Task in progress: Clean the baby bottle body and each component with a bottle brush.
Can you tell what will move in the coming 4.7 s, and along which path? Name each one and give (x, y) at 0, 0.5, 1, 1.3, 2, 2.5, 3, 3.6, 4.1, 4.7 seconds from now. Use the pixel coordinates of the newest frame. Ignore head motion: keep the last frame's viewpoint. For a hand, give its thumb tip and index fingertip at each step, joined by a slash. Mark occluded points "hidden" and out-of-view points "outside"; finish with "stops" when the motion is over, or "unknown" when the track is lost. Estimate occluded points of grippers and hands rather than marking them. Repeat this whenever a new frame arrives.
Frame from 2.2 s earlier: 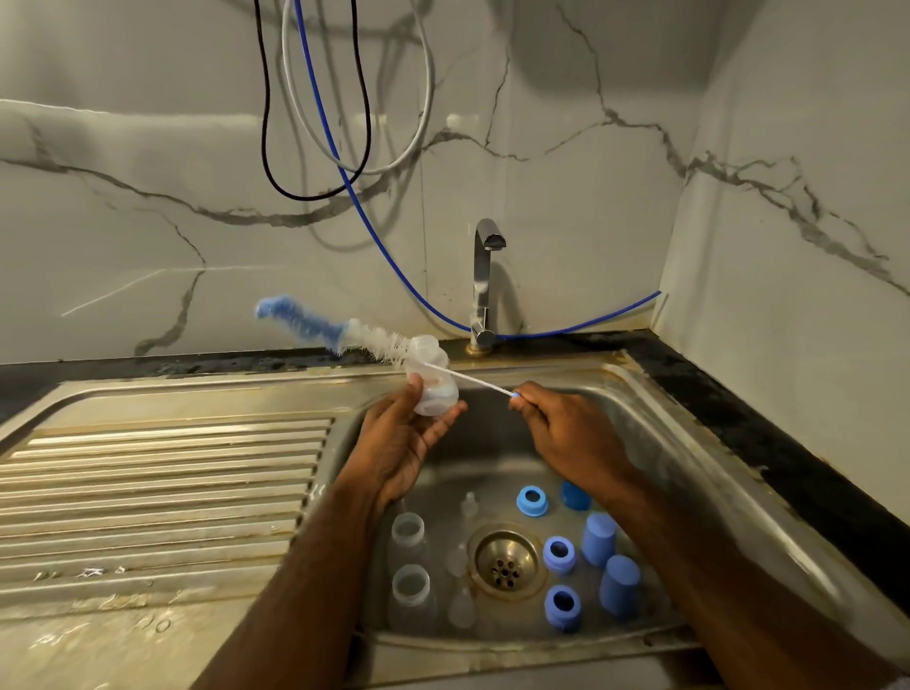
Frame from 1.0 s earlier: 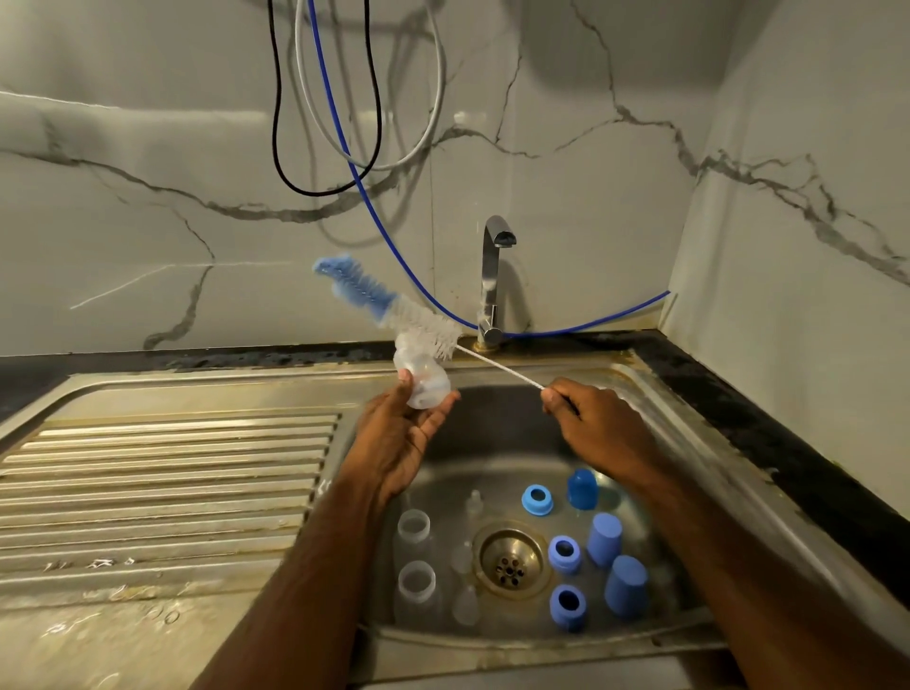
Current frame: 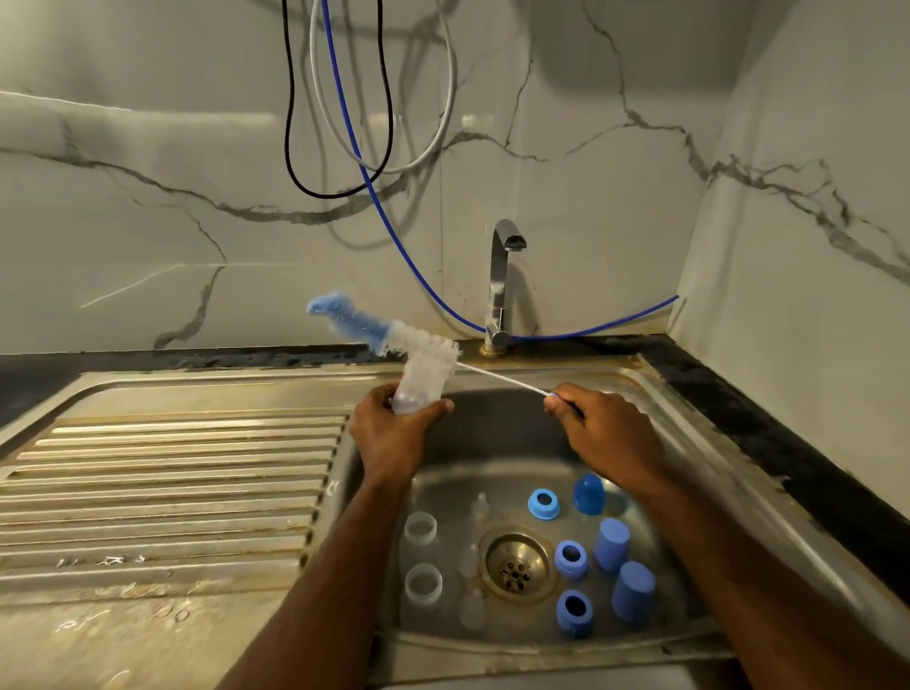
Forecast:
blue and white bottle brush: (434, 351) (439, 341) (451, 358) (444, 340) (418, 370) (450, 340) (405, 356) (452, 344) (437, 356) (421, 393)
clear printed baby bottle: (422, 381) (427, 381) (403, 381) (419, 379) (415, 383) (415, 383) (430, 384) (420, 377) (448, 399) (404, 380)
left hand: (451, 398)/(407, 385) (439, 409)/(406, 364) (427, 398)/(386, 366) (407, 377)/(416, 377) (399, 383)/(426, 376) (399, 389)/(436, 386) (409, 384)/(444, 385) (395, 361)/(441, 371) (442, 382)/(461, 394) (385, 370)/(402, 366)
right hand: (549, 397)/(549, 411) (553, 394)/(555, 411) (563, 402)/(561, 421) (557, 394)/(559, 412) (538, 409)/(542, 431) (556, 399)/(566, 424) (529, 414)/(539, 439) (558, 405)/(563, 431) (540, 408)/(551, 435) (547, 405)/(541, 420)

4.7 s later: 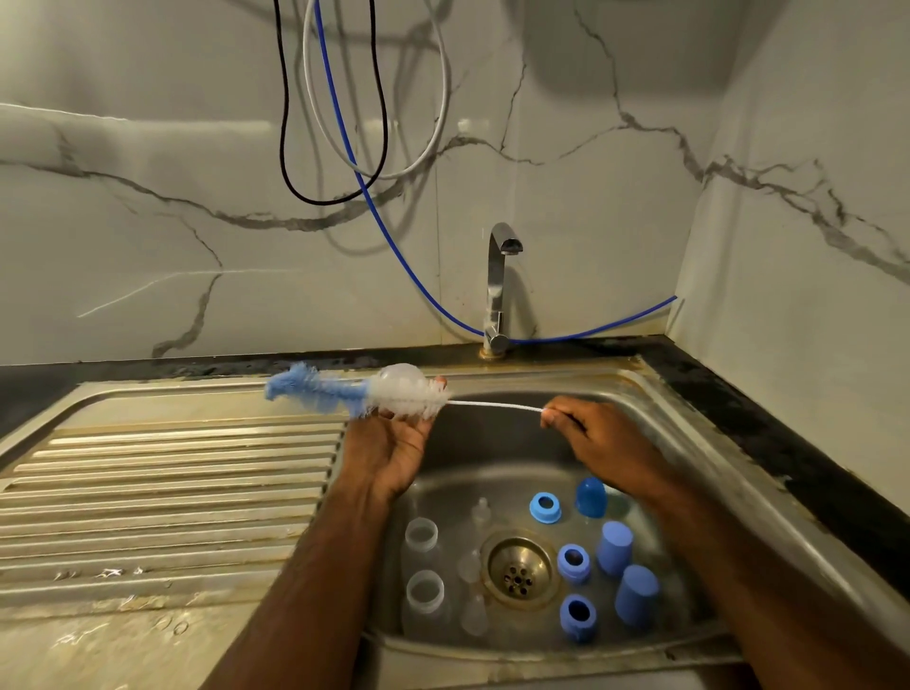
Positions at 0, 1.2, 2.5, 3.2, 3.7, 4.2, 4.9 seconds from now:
blue and white bottle brush: (419, 398) (433, 378) (439, 364) (461, 351) (447, 352) (447, 383) (456, 356)
clear printed baby bottle: (402, 386) (397, 392) (434, 404) (413, 390) (438, 407) (432, 413) (422, 387)
left hand: (383, 376)/(400, 371) (377, 382)/(407, 374) (448, 406)/(434, 382) (410, 374)/(437, 382) (435, 387)/(461, 405) (459, 425)/(443, 383) (399, 373)/(442, 384)
right hand: (546, 408)/(540, 424) (553, 407)/(550, 417) (559, 400)/(557, 411) (570, 402)/(565, 415) (554, 407)/(552, 425) (552, 410)/(548, 428) (569, 405)/(564, 419)

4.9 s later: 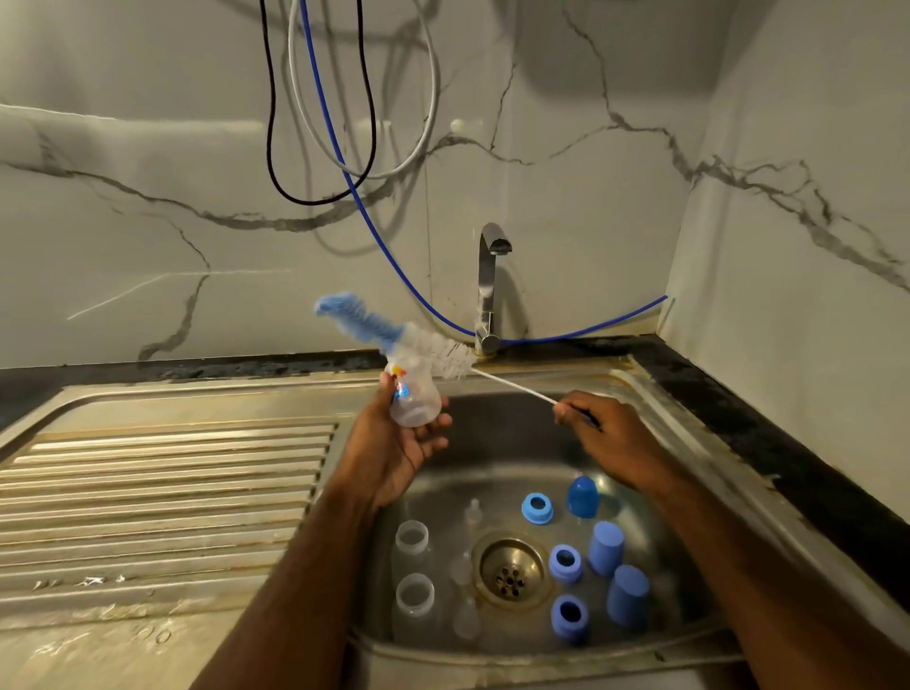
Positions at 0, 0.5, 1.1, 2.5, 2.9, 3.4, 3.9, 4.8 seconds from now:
blue and white bottle brush: (446, 357) (427, 344) (420, 380) (425, 359) (423, 362) (450, 380) (453, 394) (469, 365)
clear printed baby bottle: (412, 388) (416, 380) (381, 389) (406, 389) (429, 407) (438, 459) (432, 494) (424, 489)
clear bottle nipple: (473, 512) (473, 512) (473, 512) (473, 512) (473, 512) (473, 512) (473, 512) (494, 499)
left hand: (388, 374)/(432, 385) (414, 382)/(427, 379) (365, 376)/(396, 366) (380, 379)/(410, 370) (425, 407)/(413, 381) (448, 472)/(433, 429) (428, 516)/(429, 463) (486, 493)/(495, 484)
right hand: (560, 405)/(555, 419) (539, 408)/(539, 428) (533, 408)/(531, 425) (532, 406)/(533, 429) (534, 412)/(540, 437) (552, 418)/(558, 442) (555, 425)/(566, 451) (563, 411)/(570, 440)

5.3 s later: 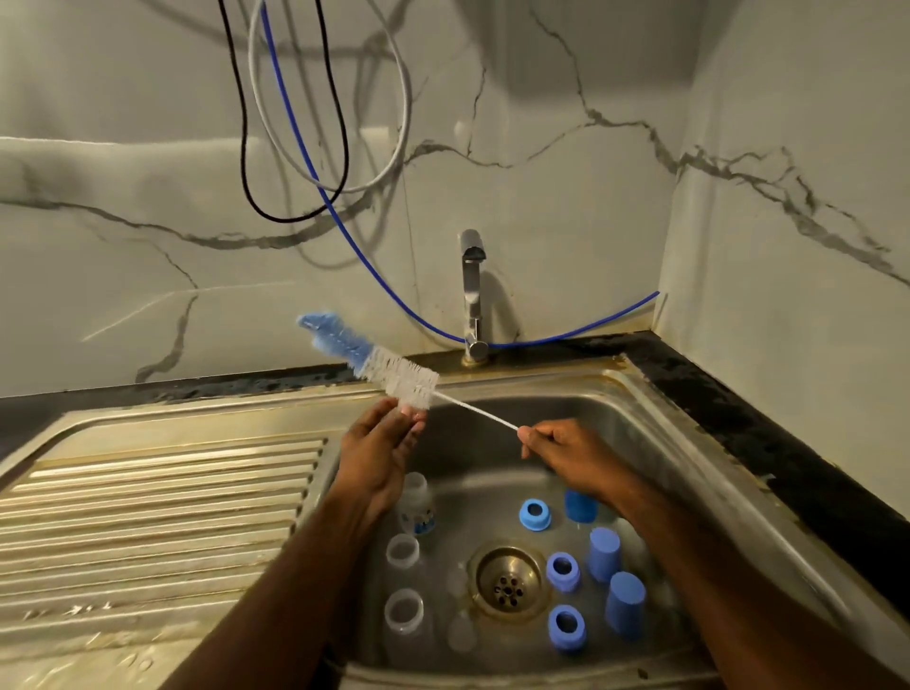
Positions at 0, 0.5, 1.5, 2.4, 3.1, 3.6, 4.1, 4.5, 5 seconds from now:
blue and white bottle brush: (411, 381) (414, 374) (407, 381) (416, 348) (408, 367) (402, 362) (399, 371) (412, 358) (401, 364)
clear bottle nipple: (409, 405) (410, 396) (389, 397) (401, 400) (394, 391) (399, 383) (401, 394) (388, 385) (404, 392)
left hand: (407, 412)/(406, 396) (413, 406)/(420, 395) (379, 399)/(385, 390) (397, 402)/(404, 395) (389, 388)/(401, 387) (401, 386)/(395, 377) (392, 388)/(403, 388) (397, 382)/(396, 376) (410, 399)/(415, 391)
right hand: (520, 427)/(522, 457) (520, 422)/(529, 450) (516, 425)/(527, 452) (509, 417)/(516, 449) (499, 440)/(512, 467) (479, 452)/(490, 482) (486, 449)/(504, 472) (491, 442)/(494, 473) (498, 433)/(514, 460)

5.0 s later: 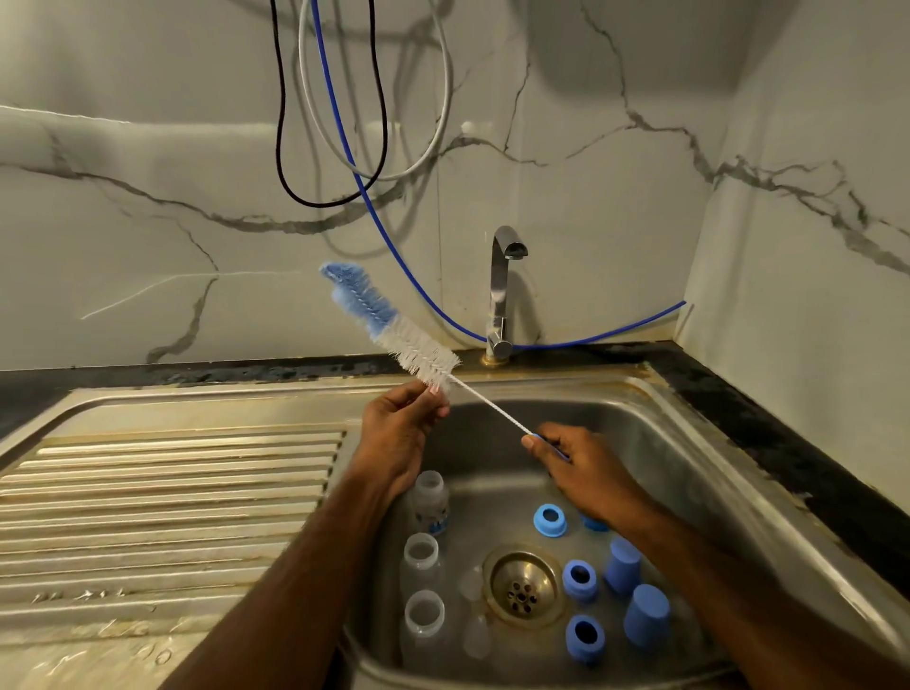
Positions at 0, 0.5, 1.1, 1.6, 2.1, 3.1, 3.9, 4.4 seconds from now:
blue and white bottle brush: (429, 359) (445, 361) (441, 378) (443, 382) (445, 384) (435, 370) (421, 375) (414, 385)
clear bottle nipple: (438, 387) (412, 381) (420, 394) (407, 391) (386, 380) (443, 403) (464, 415) (427, 409)
left hand: (439, 395)/(445, 388) (410, 388)/(413, 375) (421, 395)/(417, 385) (416, 396)/(415, 385) (387, 388)/(383, 381) (443, 407)/(441, 401) (464, 414)/(461, 408) (426, 414)/(423, 406)
right hand: (526, 435)/(541, 463) (540, 434)/(547, 461) (550, 431)/(563, 455) (550, 431)/(561, 455) (543, 444)/(551, 472) (527, 434)/(532, 462) (525, 432)/(540, 460) (524, 429)/(543, 445)

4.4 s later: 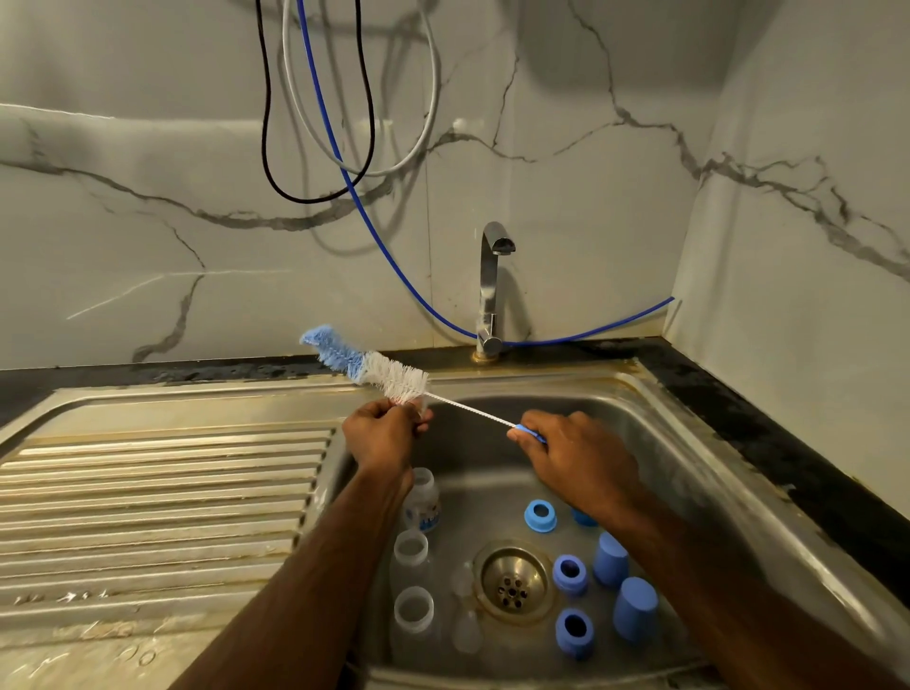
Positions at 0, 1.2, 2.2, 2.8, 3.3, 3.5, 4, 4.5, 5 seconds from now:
blue and white bottle brush: (402, 381) (407, 376) (450, 345) (485, 365) (483, 363) (482, 363) (481, 367) (481, 360) (444, 409)
clear bottle nipple: (417, 405) (420, 401) (457, 428) hidden hidden hidden hidden hidden (482, 510)
light blue bottle collar ring: (540, 515) (540, 515) (540, 515) (540, 515) (540, 515) (540, 515) (546, 525) (475, 412) (342, 379)
left hand: (415, 411)/(412, 402) (418, 404)/(416, 391) (456, 431)/(462, 416) (490, 496)/(491, 482) (473, 505)/(484, 490) (502, 504)/(507, 465) (538, 529)/(544, 501) (476, 409)/(474, 409) (337, 385)/(342, 379)
right hand: (513, 424)/(532, 440) (509, 433)/(529, 462) (536, 414)/(548, 445) (568, 424)/(580, 456) (564, 423)/(577, 455) (563, 422)/(576, 455) (563, 424)/(576, 456) (563, 423)/(573, 452) (552, 446)/(552, 469)

